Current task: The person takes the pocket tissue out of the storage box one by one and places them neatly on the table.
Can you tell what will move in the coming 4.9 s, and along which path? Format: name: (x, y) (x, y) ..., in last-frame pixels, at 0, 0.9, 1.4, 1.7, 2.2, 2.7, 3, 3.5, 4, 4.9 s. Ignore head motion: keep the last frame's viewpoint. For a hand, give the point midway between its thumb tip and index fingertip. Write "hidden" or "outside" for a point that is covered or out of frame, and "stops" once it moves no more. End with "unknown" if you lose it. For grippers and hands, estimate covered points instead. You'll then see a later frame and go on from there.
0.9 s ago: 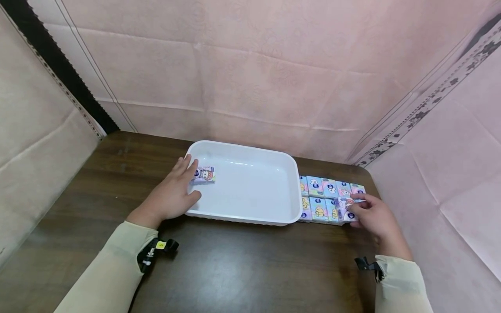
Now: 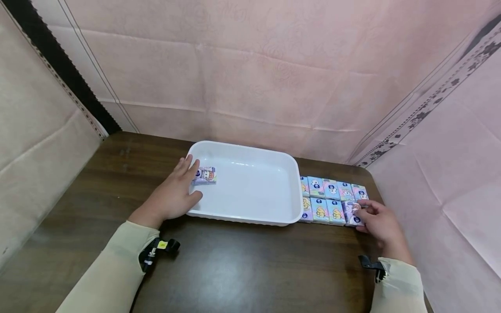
right hand: (354, 206) (352, 205) (352, 204) (352, 202) (360, 199) (344, 192) (320, 197) (285, 193) (253, 188) (210, 176)

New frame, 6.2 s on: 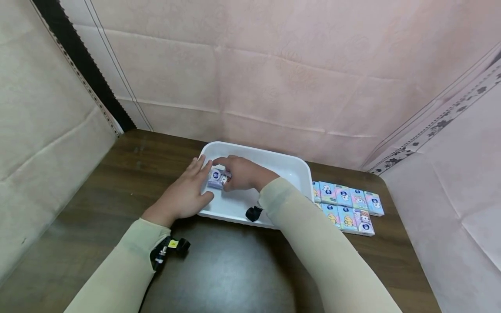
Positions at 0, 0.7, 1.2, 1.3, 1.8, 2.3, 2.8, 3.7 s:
purple pocket tissue pack: (219, 177) (254, 172) (287, 176) (294, 178) (330, 190) (366, 209) (382, 216) (380, 224)
right hand: (216, 176) (250, 173) (282, 175) (288, 176) (324, 188) (363, 202) (382, 210) (381, 219)

